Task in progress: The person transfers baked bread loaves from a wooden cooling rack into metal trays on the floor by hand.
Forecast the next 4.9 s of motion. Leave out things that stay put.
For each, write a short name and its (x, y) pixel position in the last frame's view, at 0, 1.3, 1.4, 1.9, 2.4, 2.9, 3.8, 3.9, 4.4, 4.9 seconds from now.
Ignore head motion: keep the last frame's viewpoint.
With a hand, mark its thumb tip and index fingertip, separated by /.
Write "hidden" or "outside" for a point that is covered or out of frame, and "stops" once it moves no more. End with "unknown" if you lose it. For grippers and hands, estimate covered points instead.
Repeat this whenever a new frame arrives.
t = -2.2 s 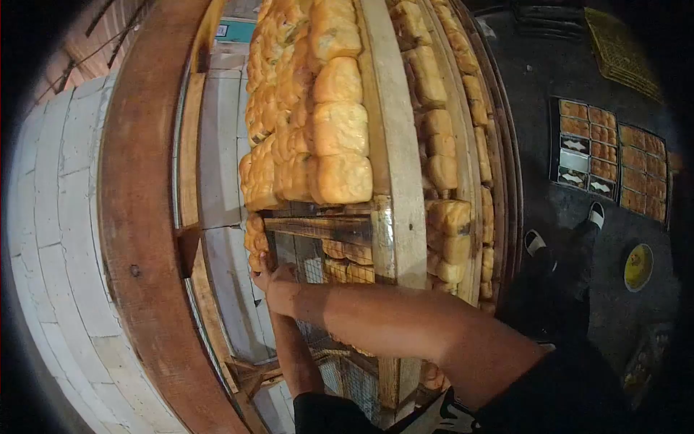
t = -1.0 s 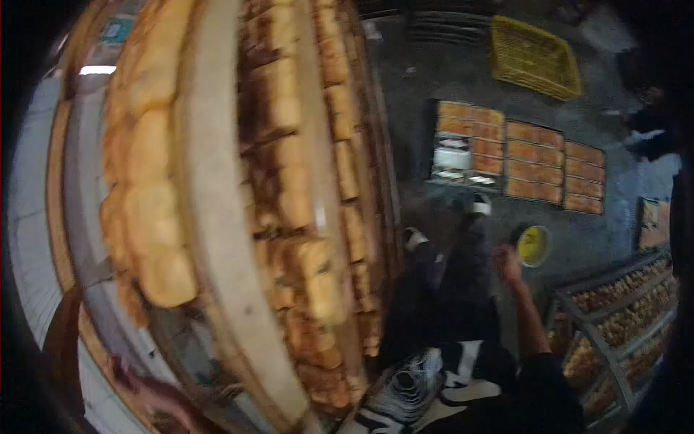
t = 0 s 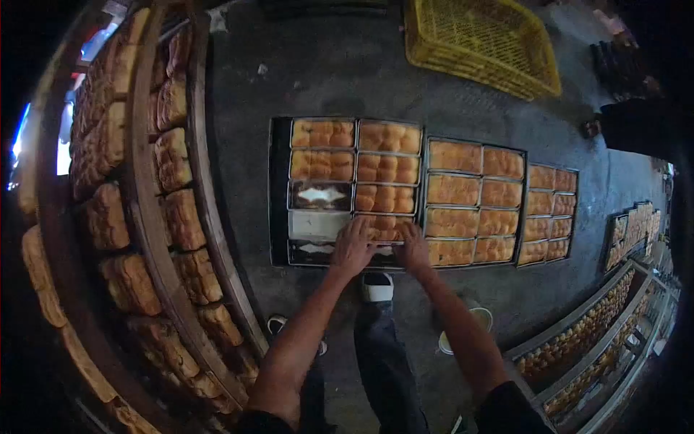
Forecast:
golden bread loaf: (384, 228) (385, 237) (385, 238) (321, 388) hidden hidden hidden hidden hidden hidden
left hand: (374, 245)/(364, 218) (374, 250)/(372, 224) (374, 254)/(372, 227) outside/(260, 398) unknown
right hand: (393, 245)/(399, 224) (405, 241)/(403, 219) (407, 246)/(405, 223) (398, 425)/(391, 369) unknown

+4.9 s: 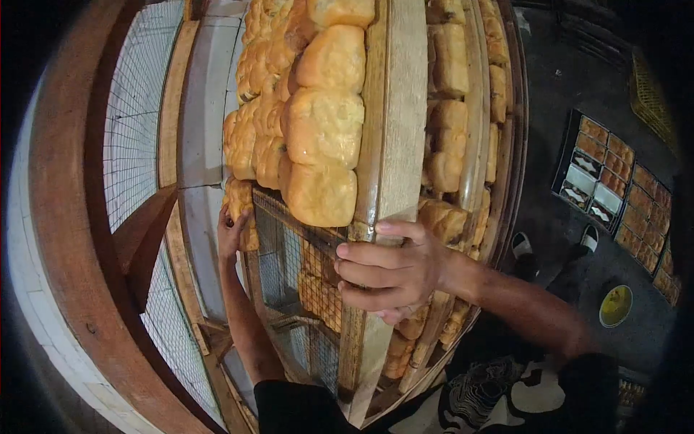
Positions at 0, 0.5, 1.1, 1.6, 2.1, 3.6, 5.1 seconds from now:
golden bread loaf: (613, 182) (613, 182) (613, 182) (613, 182) (616, 184) (616, 186) (309, 282)
left hand: (246, 211)/(234, 202) (250, 217)/(232, 203) (309, 302)/(282, 276) (613, 199)/(610, 184) (613, 184)/(613, 169) (614, 182)/(612, 170) (273, 326)/(275, 304)
right hand: (372, 305)/(351, 289) (373, 309)/(351, 292) (473, 258)/(466, 219) (618, 245)/(623, 239) (623, 184)/(626, 178) (626, 190)/(628, 180) (359, 312)/(340, 295)

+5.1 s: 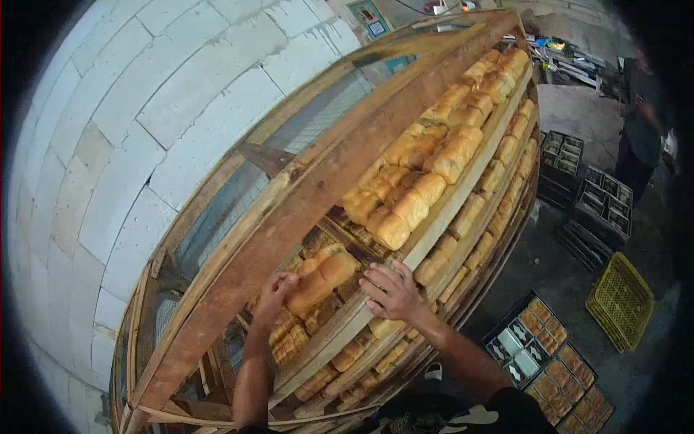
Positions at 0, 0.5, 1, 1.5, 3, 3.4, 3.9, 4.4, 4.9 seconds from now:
golden bread loaf: (320, 278) (308, 252) (297, 213) (301, 218) hidden hidden hidden hidden hidden
left hand: (297, 282)/(294, 274) (313, 268)/(299, 243) (304, 225)/(290, 209) (306, 222)/(294, 210) (538, 344)/(543, 332) (544, 341)/(549, 331) (547, 338)/(549, 329) (547, 341)/(550, 331) (540, 342)/(548, 333)
right hand: (366, 297)/(364, 282) (371, 298)/(364, 285) (374, 298)/(367, 283) (370, 302)/(369, 283) (542, 368)/(548, 366) (551, 345)/(557, 341) stops

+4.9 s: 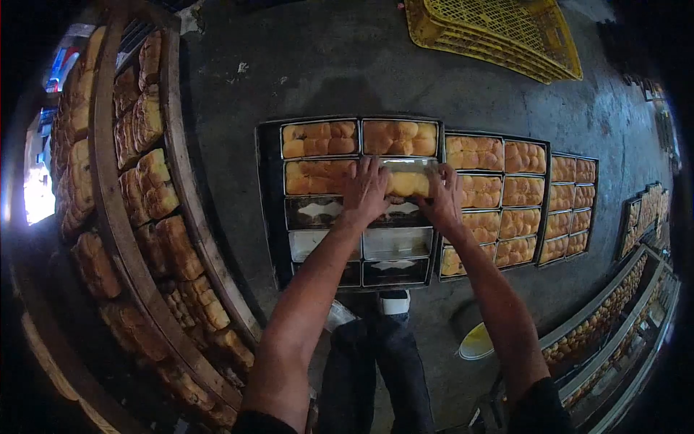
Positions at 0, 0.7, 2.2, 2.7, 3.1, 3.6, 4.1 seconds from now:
golden bread loaf: (407, 183) (392, 251) hidden hidden hidden hidden hidden
left hand: (386, 201)/(384, 169) (358, 279)/(349, 223) unknown
right hand: (425, 198)/(429, 172) (436, 264)/(435, 216) unknown

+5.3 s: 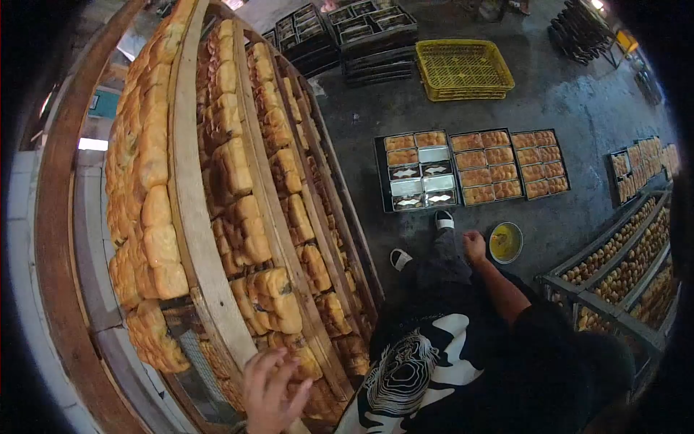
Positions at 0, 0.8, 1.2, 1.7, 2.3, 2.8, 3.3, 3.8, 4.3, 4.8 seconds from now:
left hand: (310, 381)/(292, 363) (343, 306)/(332, 295) (349, 275)/(341, 265) (369, 267)/(363, 261) (371, 262)/(371, 259) (400, 221)/(395, 220) (395, 185)/(390, 183) (403, 156)/(398, 147) stops
right hand: (463, 235)/(465, 233) (479, 256)/(480, 256) (486, 253)/(487, 253) (482, 251)/(482, 251) (489, 244)/(489, 244) (496, 226)/(498, 226) (439, 186)/(442, 183) (414, 156)/(416, 149) stops

